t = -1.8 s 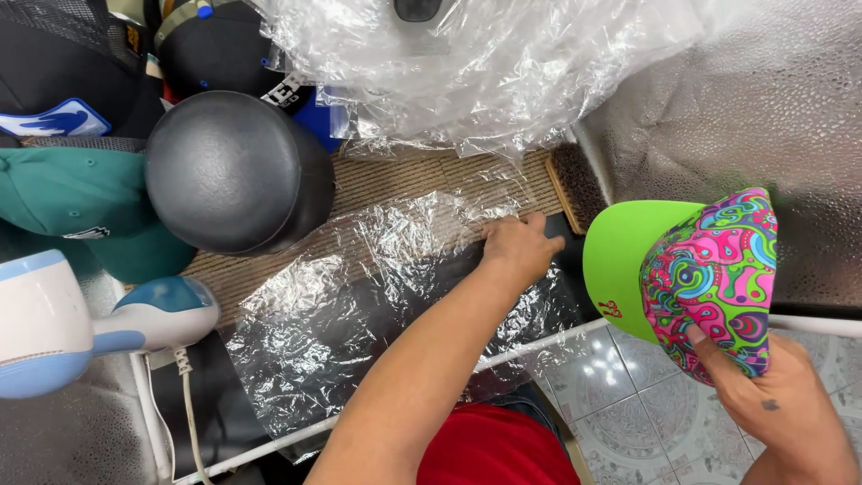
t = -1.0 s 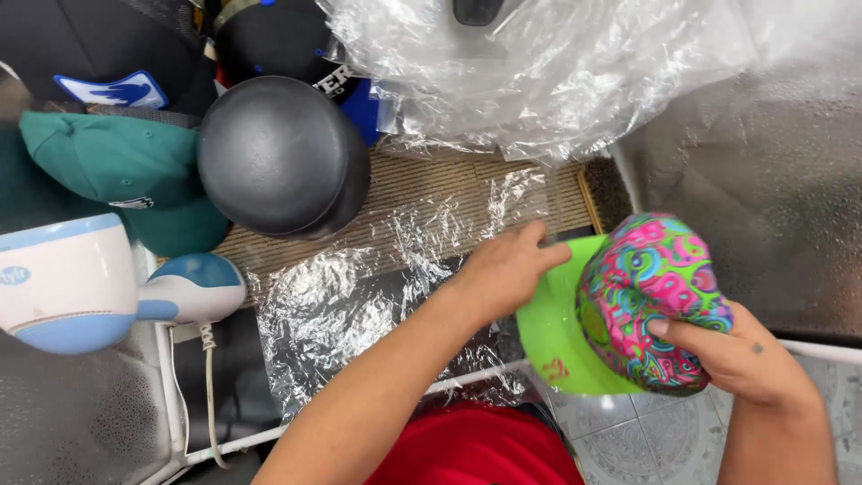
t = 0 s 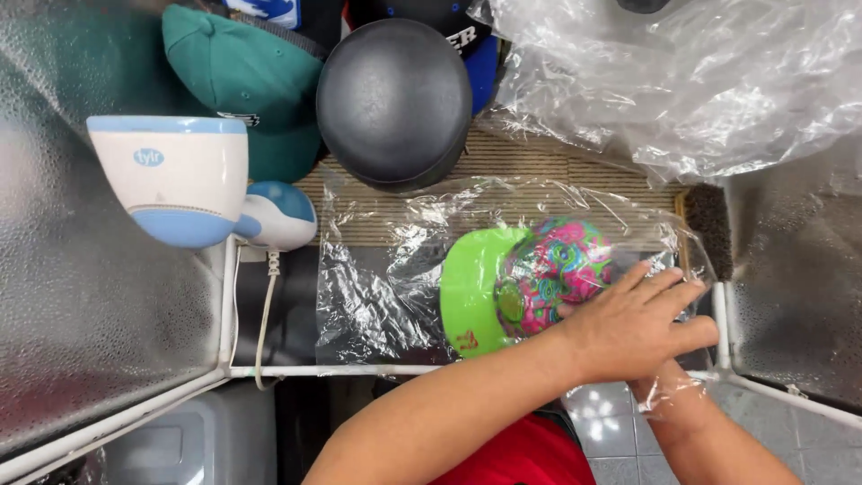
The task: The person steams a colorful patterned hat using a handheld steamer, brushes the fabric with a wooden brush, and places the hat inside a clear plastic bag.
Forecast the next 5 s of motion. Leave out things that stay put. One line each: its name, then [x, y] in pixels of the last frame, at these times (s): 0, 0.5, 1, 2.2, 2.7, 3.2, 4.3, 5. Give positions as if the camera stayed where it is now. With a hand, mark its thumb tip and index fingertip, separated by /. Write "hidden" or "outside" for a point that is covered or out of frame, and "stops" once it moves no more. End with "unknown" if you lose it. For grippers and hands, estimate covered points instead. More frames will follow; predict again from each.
colorful patterned cap with lime green brim: [528, 283] [471, 276] [442, 265] [435, 292] stops
clear plastic bag: [505, 276] [532, 283] [532, 277] [536, 301] [511, 300] [520, 295] [515, 289] [523, 286]
left hand: [687, 341]/[699, 329] [728, 358]/[760, 338] [731, 359]/[764, 346] [376, 257]/[352, 214] [345, 208]/[347, 214] [334, 207]/[339, 217] [339, 333]/[337, 321] [607, 201]/[587, 175]
right hand: [580, 303]/[562, 277] [496, 284]/[477, 269] [460, 275]/[443, 257] [667, 312]/[625, 307] [737, 281]/[662, 310] [741, 232]/[706, 262] [685, 278]/[716, 239] [668, 376]/[674, 380]

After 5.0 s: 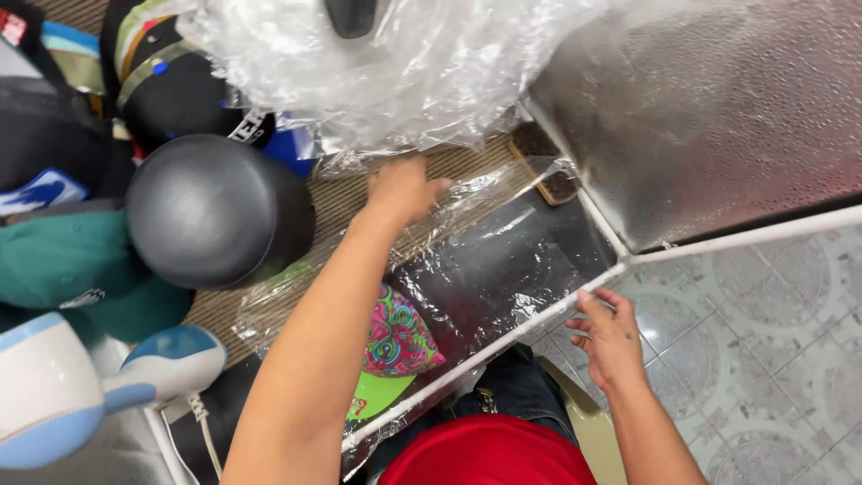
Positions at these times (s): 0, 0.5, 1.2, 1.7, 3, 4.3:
colorful patterned cap with lime green brim: [388, 344] [388, 344] [390, 330] [408, 316] [421, 309] [447, 357]
clear plastic bag: [431, 290] [452, 279] [463, 285] [466, 279] [464, 278] [436, 335]
left hand: [450, 183]/[428, 170] [420, 165]/[416, 168] [411, 161]/[403, 165] [407, 212]/[405, 213] [327, 270]/[338, 246] [307, 315]/[315, 314]
right hand: [587, 292]/[599, 291] [608, 294]/[612, 297] [607, 309]/[591, 302] [528, 351]/[529, 317] [553, 328]/[556, 313] [540, 258]/[551, 250]

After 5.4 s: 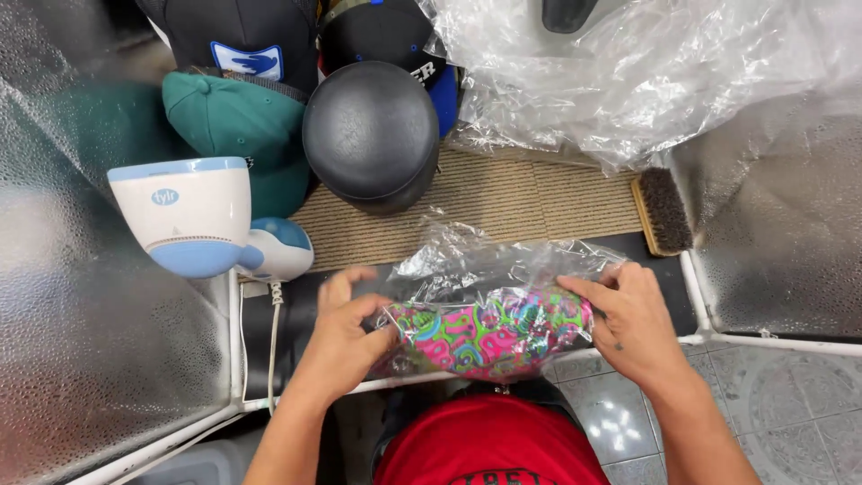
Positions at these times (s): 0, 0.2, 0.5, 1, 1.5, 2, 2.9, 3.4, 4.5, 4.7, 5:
colorful patterned cap with lime green brim: [488, 337] [495, 378] [496, 311] [489, 261] [493, 284] [497, 278] [493, 272] [494, 282] [496, 286] [495, 289] [504, 274]
clear plastic bag: [493, 307] [484, 357] [493, 324] [487, 271] [491, 292] [495, 285] [490, 284] [487, 288] [490, 291] [488, 293] [498, 286]
left hand: [397, 331]/[395, 317] [377, 369]/[380, 360] [396, 254]/[377, 253] [397, 232]/[377, 228] [406, 354]/[422, 340] [464, 345]/[466, 348] [402, 289]/[406, 294] [402, 323]/[409, 330] [407, 323]/[396, 316] [394, 314]/[404, 327] [397, 301]/[380, 300]
right hand: [591, 304]/[562, 286] [631, 333]/[583, 302] [614, 282]/[598, 270] [574, 238]/[566, 218] [496, 224]/[494, 205] [435, 238]/[443, 229] [440, 193]/[442, 196] [444, 203]/[449, 202] [430, 210]/[432, 207] [430, 208]/[435, 208] [491, 172]/[495, 172]

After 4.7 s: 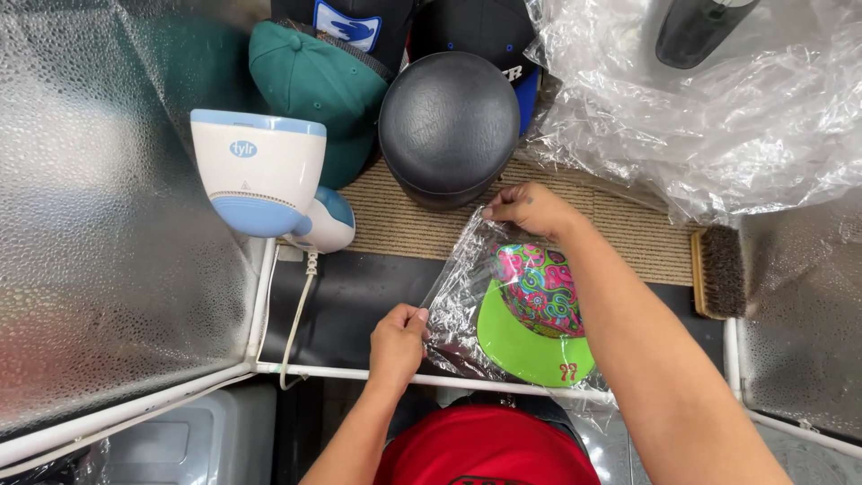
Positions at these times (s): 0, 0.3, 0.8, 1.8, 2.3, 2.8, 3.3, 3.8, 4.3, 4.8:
colorful patterned cap with lime green brim: [537, 313] [554, 302] [554, 302] [554, 309] stops
clear plastic bag: [523, 313] [537, 308] [537, 308] [534, 324] [533, 321] [541, 320] [535, 319] [537, 320] [535, 318] [527, 317]
left hand: [424, 311]/[431, 326] [432, 299]/[413, 293] [506, 260]/[497, 230] [598, 243]/[601, 248] [597, 242]/[591, 237] [608, 234]/[593, 223] [570, 251]/[557, 252] stops
right hand: [485, 213]/[488, 214] [561, 194]/[563, 193] [639, 304]/[648, 279] [627, 328]/[634, 335] [641, 323]/[630, 329] [651, 320]/[652, 324] [599, 233]/[604, 251] [619, 238]/[631, 243] [608, 242]/[623, 226] [605, 250]/[606, 233]

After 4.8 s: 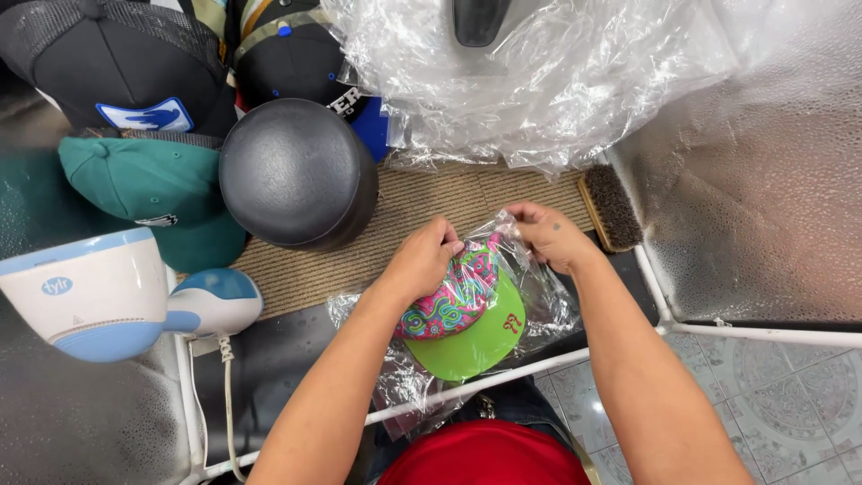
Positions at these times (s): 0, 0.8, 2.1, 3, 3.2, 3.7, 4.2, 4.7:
colorful patterned cap with lime green brim: [459, 307] [450, 302] [434, 291] [437, 295] [439, 287] [437, 299] stops
clear plastic bag: [455, 317] [452, 311] [436, 303] [439, 303] [441, 296] [439, 306] stops
left hand: [460, 242]/[453, 242] [376, 321]/[345, 306] [341, 302]/[341, 306] [342, 301]/[337, 306] [346, 300]/[339, 304] [361, 313]/[325, 293] [413, 295]/[370, 254] [414, 297]/[356, 260]
right hand: [503, 227]/[500, 209] [503, 225]/[496, 214] [519, 235]/[518, 236] [515, 223]/[525, 203] [526, 218]/[525, 200] [507, 258]/[526, 225] [460, 275]/[473, 230] [468, 278]/[483, 228]

